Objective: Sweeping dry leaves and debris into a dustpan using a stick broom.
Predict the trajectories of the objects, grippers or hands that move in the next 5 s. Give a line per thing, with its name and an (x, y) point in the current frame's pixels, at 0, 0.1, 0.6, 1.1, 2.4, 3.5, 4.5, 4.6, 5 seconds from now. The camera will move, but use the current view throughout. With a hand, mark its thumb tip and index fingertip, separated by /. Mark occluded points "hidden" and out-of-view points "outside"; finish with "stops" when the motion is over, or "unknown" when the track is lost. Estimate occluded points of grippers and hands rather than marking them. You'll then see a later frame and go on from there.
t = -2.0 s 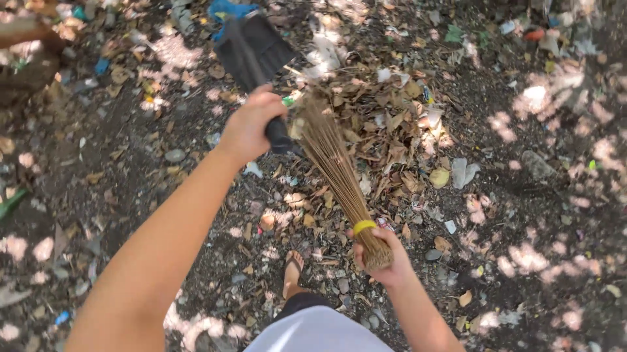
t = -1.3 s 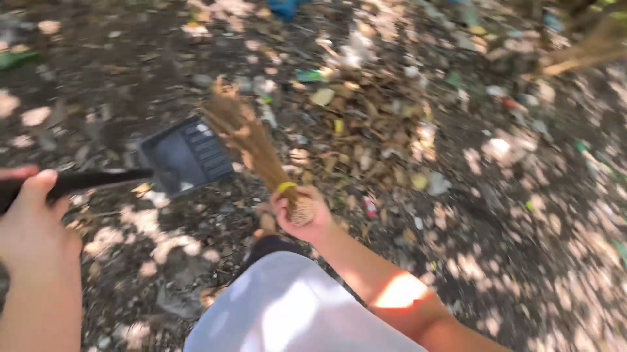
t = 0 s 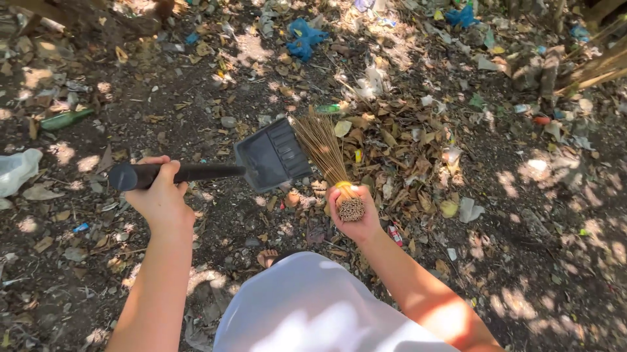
black long-handled dustpan: (265, 159) (257, 160) (188, 172) (62, 292) outside outside outside outside outside
stick broom with yellow band: (329, 161) (323, 158) (267, 157) (163, 193) outside outside outside (44, 341) outside
left hand: (174, 163)/(166, 161) (167, 164)/(158, 161) (95, 193)/(85, 195) outside outside outside outside outside outside
right hand: (353, 188)/(344, 188) (346, 185)/(337, 185) (296, 180)/(287, 182) (210, 187)/(205, 199) outside outside outside outside/(77, 325) outside

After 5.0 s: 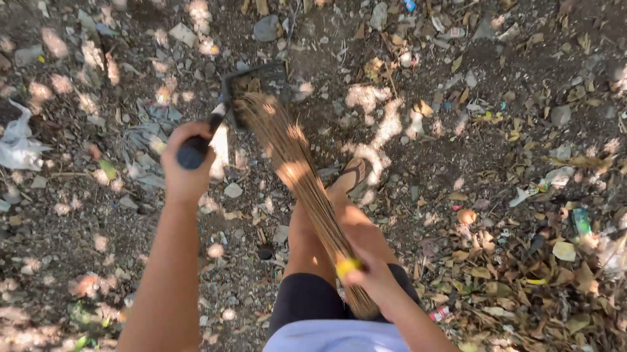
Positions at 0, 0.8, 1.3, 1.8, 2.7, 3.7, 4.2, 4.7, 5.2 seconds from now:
black long-handled dustpan: (243, 98) (184, 111) (181, 21) outside outside outside outside outside outside
stick broom with yellow band: (308, 191) (311, 159) (328, 32) outside outside outside outside outside outside
left hand: (208, 151)/(208, 135) (149, 154)/(139, 141) (155, 41)/(143, 29) outside outside outside outside outside outside
right hand: (345, 279)/(336, 251) (355, 242)/(362, 201) (342, 91)/(351, 67) (326, 75)/(321, 42) outside outside outside (216, 17)/outside (194, 4)/outside

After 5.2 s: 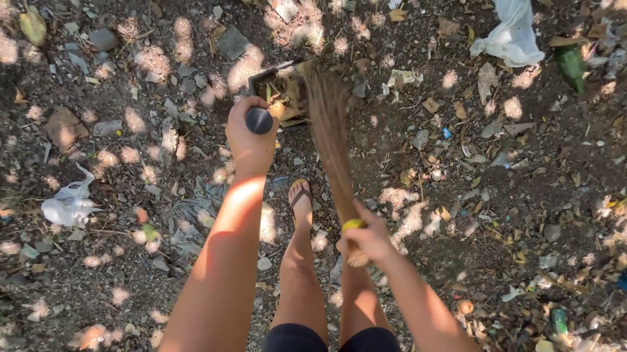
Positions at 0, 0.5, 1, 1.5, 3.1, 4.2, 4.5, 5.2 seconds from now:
black long-handled dustpan: (277, 97) (308, 116) (438, 177) (487, 243) (466, 247) outside outside outside
stick broom with yellow band: (336, 161) (374, 217) (467, 277) (521, 300) (449, 292) outside outside outside
left hand: (270, 120)/(266, 107) (226, 161)/(217, 149) (366, 214)/(368, 206) (466, 258)/(461, 255) (447, 278)/(457, 275) outside outside outside
right hand: (341, 241)/(350, 204) (400, 315)/(406, 272) outside (501, 339)/(510, 321) outside/(448, 329) outside outside outside

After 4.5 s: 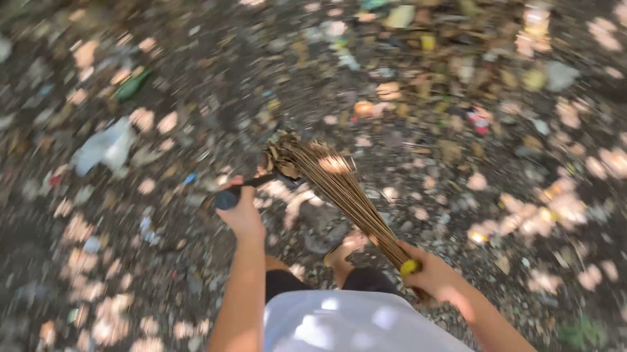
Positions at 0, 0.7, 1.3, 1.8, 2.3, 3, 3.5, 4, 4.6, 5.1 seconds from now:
black long-handled dustpan: (281, 164) outside outside outside outside (383, 107) (268, 207) (215, 195) (210, 209) (196, 217)
stick broom with yellow band: (353, 205) (557, 17) outside outside outside (509, 116) (391, 142) (277, 194) (254, 194) (230, 147)
left hand: (248, 187)/(242, 184) outside outside outside outside (350, 114)/(355, 100) (253, 227)/(248, 219) (227, 200)/(220, 196) (207, 216)/(198, 214) (204, 236)/(196, 234)
right hand: (407, 280)/(398, 242) (562, 80)/(565, 68) outside outside outside (546, 147)/(544, 152) (419, 159)/(414, 144) (293, 224)/(298, 206) (285, 219)/(281, 201) (259, 160)/(255, 144)

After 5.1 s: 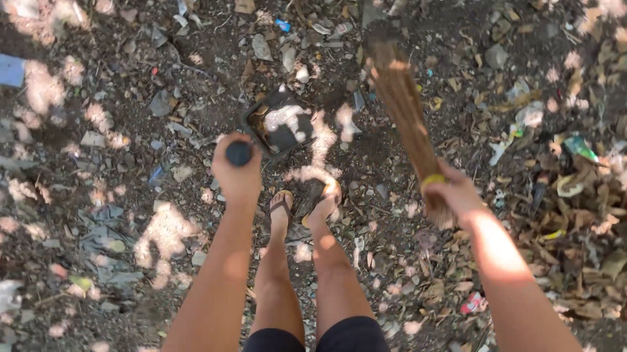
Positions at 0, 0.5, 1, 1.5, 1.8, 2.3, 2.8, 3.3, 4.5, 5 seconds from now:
black long-handled dustpan: (274, 125) (210, 159) (183, 152) (175, 144) (165, 136) (135, 142) (131, 150) (138, 150) (135, 166) (64, 217)
stick broom with yellow band: (409, 127) (342, 100) (311, 35) (310, 132) (273, 169) (232, 83) (222, 87) (240, 161) (227, 195) (180, 151)
left hand: (252, 152)/(249, 142) (195, 214)/(184, 217) (192, 190)/(180, 183) (194, 176)/(184, 167) (176, 158)/(168, 147) (182, 181)/(167, 164) (193, 175)/(184, 165) (190, 174)/(181, 168) (170, 204)/(162, 196) (52, 300)/(37, 303)
right hand: (414, 193)/(427, 163) (355, 150)/(364, 124) (342, 80)/(348, 52) (351, 190)/(351, 153) (316, 224)/(315, 189) (260, 137)/(264, 102) (267, 148)/(268, 104) (284, 218)/(286, 182) (260, 259)/(268, 221) (222, 217)/(233, 176)

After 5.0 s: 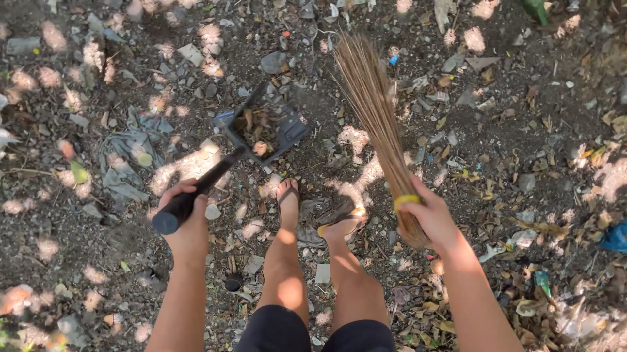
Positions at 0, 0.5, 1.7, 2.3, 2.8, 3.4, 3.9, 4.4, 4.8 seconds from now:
black long-handled dustpan: (259, 132) (212, 135) (269, 87) (303, 58) (314, 52) (323, 57) (314, 67) (319, 77) (336, 79)
stick broom with yellow band: (382, 137) (298, 197) (411, 3) (422, 7) (407, 1) outside (467, 46) (391, 119) (431, 104)
left hand: (204, 197)/(198, 193) (206, 156)/(201, 146) (224, 142)/(221, 133) (274, 134)/(268, 131) (289, 129)/(285, 124) (310, 121)/(305, 115) (316, 116)/(313, 108) (369, 126)/(365, 111) (361, 133)/(362, 113)
right hand: (396, 207)/(408, 179) (329, 275)/(339, 235) (415, 42)/(431, 27) (462, 55)/(466, 25) (442, 49)/(442, 29) (409, 30)/(409, 9) (514, 94)/(510, 70) (428, 181)/(431, 152) (453, 164)/(459, 142)

